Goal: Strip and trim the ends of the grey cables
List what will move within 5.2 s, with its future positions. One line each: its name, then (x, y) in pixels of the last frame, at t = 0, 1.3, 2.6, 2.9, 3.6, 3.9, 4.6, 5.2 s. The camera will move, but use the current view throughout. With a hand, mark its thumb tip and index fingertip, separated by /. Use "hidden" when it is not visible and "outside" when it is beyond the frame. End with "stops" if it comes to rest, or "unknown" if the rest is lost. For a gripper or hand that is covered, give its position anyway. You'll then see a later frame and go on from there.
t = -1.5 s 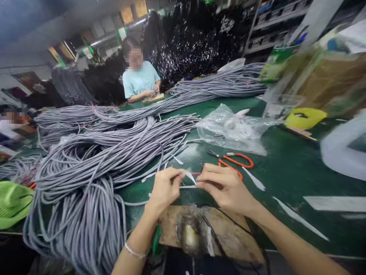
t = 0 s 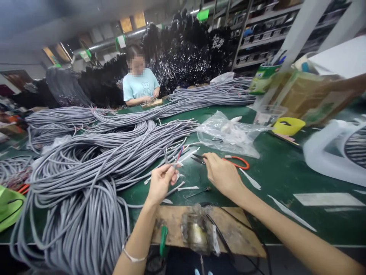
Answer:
small black snips: (198, 159) hidden (194, 177) (188, 170) (189, 172) (207, 164) (209, 171) (207, 160)
grey cable: (173, 166) (180, 167) (175, 165) (181, 169) (181, 170) (187, 174) (191, 163) (183, 164)
left hand: (178, 166)/(181, 166) (185, 166)/(184, 173) (179, 165)/(179, 167) (188, 168)/(184, 174) (185, 171)/(186, 173) (192, 175)/(189, 176) (197, 161)/(196, 171) (187, 160)/(183, 165)
right hand: (206, 161)/(202, 162) (189, 168)/(189, 175) (184, 181)/(184, 177) (188, 171)/(190, 168) (189, 172)/(190, 171) (195, 162)/(198, 171) (202, 163)/(208, 177) (197, 159)/(201, 171)

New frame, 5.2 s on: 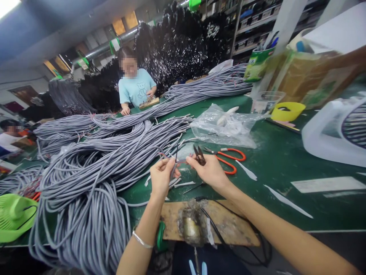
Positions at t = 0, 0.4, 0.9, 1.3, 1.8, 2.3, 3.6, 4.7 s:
orange-handled scissors: (228, 157) (221, 158) (212, 158) (202, 166) (197, 172) (196, 178) (216, 169) (227, 164)
small black snips: (199, 157) (186, 172) stops
grey cable: (173, 163) (168, 159) (166, 160) (169, 162) (176, 167) (176, 167) hidden hidden
left hand: (175, 158)/(174, 163) (174, 161)/(171, 160) (171, 161)/(170, 160) (169, 164)/(174, 162) (175, 167)/(181, 168) (177, 167)/(182, 171) (103, 228)/(107, 222) (137, 151)/(135, 149)
right hand: (187, 156)/(193, 168) (223, 158)/(220, 156) (217, 162)/(213, 161) (191, 162)/(198, 164) (190, 167)/(191, 167) (189, 169)/(191, 169) (208, 163)/(216, 169) (194, 166)/(199, 175)

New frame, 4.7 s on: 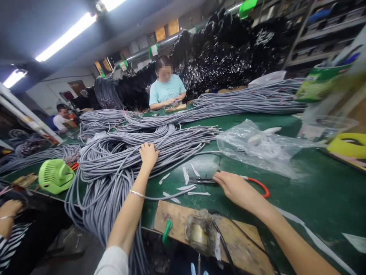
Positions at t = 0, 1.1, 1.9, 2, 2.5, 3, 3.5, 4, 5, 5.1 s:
grey cable: hidden (166, 164) (170, 166) (167, 172) (162, 162) (133, 144) (205, 169) (214, 176) (206, 172) (207, 173)
left hand: (159, 149)/(158, 147) (164, 166)/(164, 167) (164, 167)/(167, 167) (163, 169)/(164, 169) (162, 160)/(154, 170) (136, 138)/(135, 147) (193, 168)/(198, 167) (207, 178)/(213, 180) (202, 174)/(208, 173) (204, 176)/(209, 174)
right hand: (215, 177)/(218, 187) (218, 181)/(217, 188) (221, 185)/(217, 190) (220, 185)/(217, 191) (219, 186)/(216, 192) (210, 183)/(208, 189) (209, 172)/(207, 176) (223, 168)/(219, 173) (209, 177)/(200, 180) (209, 176)/(200, 178)

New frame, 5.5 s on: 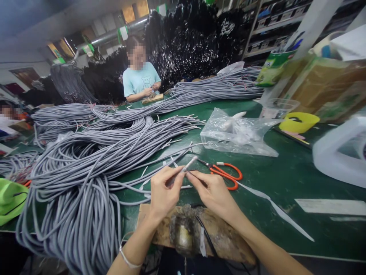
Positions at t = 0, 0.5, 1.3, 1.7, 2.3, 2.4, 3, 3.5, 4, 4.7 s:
grey cable: (185, 169) (188, 172) (187, 170) (171, 161) (183, 168) (185, 170) (185, 169) (184, 170) (183, 172) (180, 166)
left hand: (183, 172)/(187, 168) (183, 173)/(187, 170) (183, 172)/(189, 174) (170, 161)/(175, 163) (182, 172)/(184, 168) (182, 173)/(185, 169) (182, 172)/(184, 169) (178, 170)/(184, 182) (177, 170)/(181, 185) (177, 168)/(183, 172)
right hand: (188, 174)/(179, 178) (189, 182)/(182, 186) (191, 172)/(187, 179) (187, 178)/(182, 184) (192, 172)/(187, 176) (192, 172)/(187, 177) (192, 171)/(190, 182) (191, 170)/(187, 179) (188, 174)/(185, 182) (185, 176)/(187, 169)

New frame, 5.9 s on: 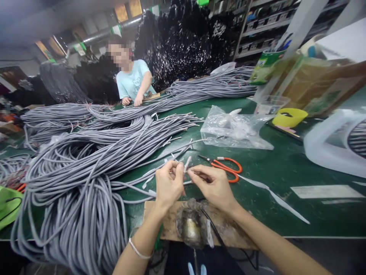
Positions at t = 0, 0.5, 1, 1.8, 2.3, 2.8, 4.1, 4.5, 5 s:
grey cable: (186, 167) (182, 171) (175, 166) (178, 159) (179, 160) (182, 163) (178, 174) (177, 173) (181, 174)
left hand: (183, 163)/(183, 173) (184, 159)/(182, 169) (170, 158)/(171, 164) (183, 167)/(175, 157) (182, 163)/(179, 170) (186, 165)/(178, 172) (184, 165)/(187, 174) (180, 161)/(180, 173) (185, 166)/(186, 175)
right hand: (188, 172)/(187, 178) (187, 171)/(187, 177) (178, 164)/(184, 175) (181, 159)/(183, 163) (180, 157)/(185, 168) (185, 157)/(189, 170) (185, 165)/(186, 162) (188, 166)/(182, 171) (185, 155)/(183, 169)

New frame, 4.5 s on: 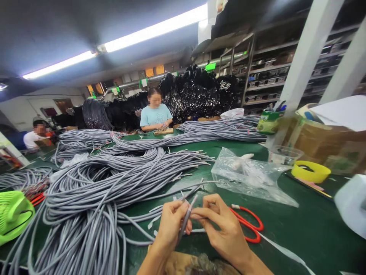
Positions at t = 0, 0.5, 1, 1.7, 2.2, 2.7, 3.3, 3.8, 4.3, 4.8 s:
grey cable: (188, 214) (192, 216) (188, 209) (203, 211) (201, 208) (200, 209) (192, 201) (195, 201) (200, 206) (197, 208)
left hand: (191, 201)/(190, 215) (196, 208)/(197, 219) (188, 195)/(190, 199) (202, 210)/(204, 217) (198, 209)/(206, 214) (195, 208)/(203, 209) (189, 204)/(195, 203) (191, 205)/(196, 201) (199, 208)/(205, 210) (198, 211)/(203, 213)
right hand: (199, 208)/(193, 213) (197, 195)/(194, 211) (191, 208)/(188, 218) (207, 202)/(209, 214) (208, 205)/(210, 220) (204, 202)/(217, 224) (199, 206)/(197, 224) (198, 204)/(203, 226) (211, 202)/(207, 206) (206, 210)/(212, 223)

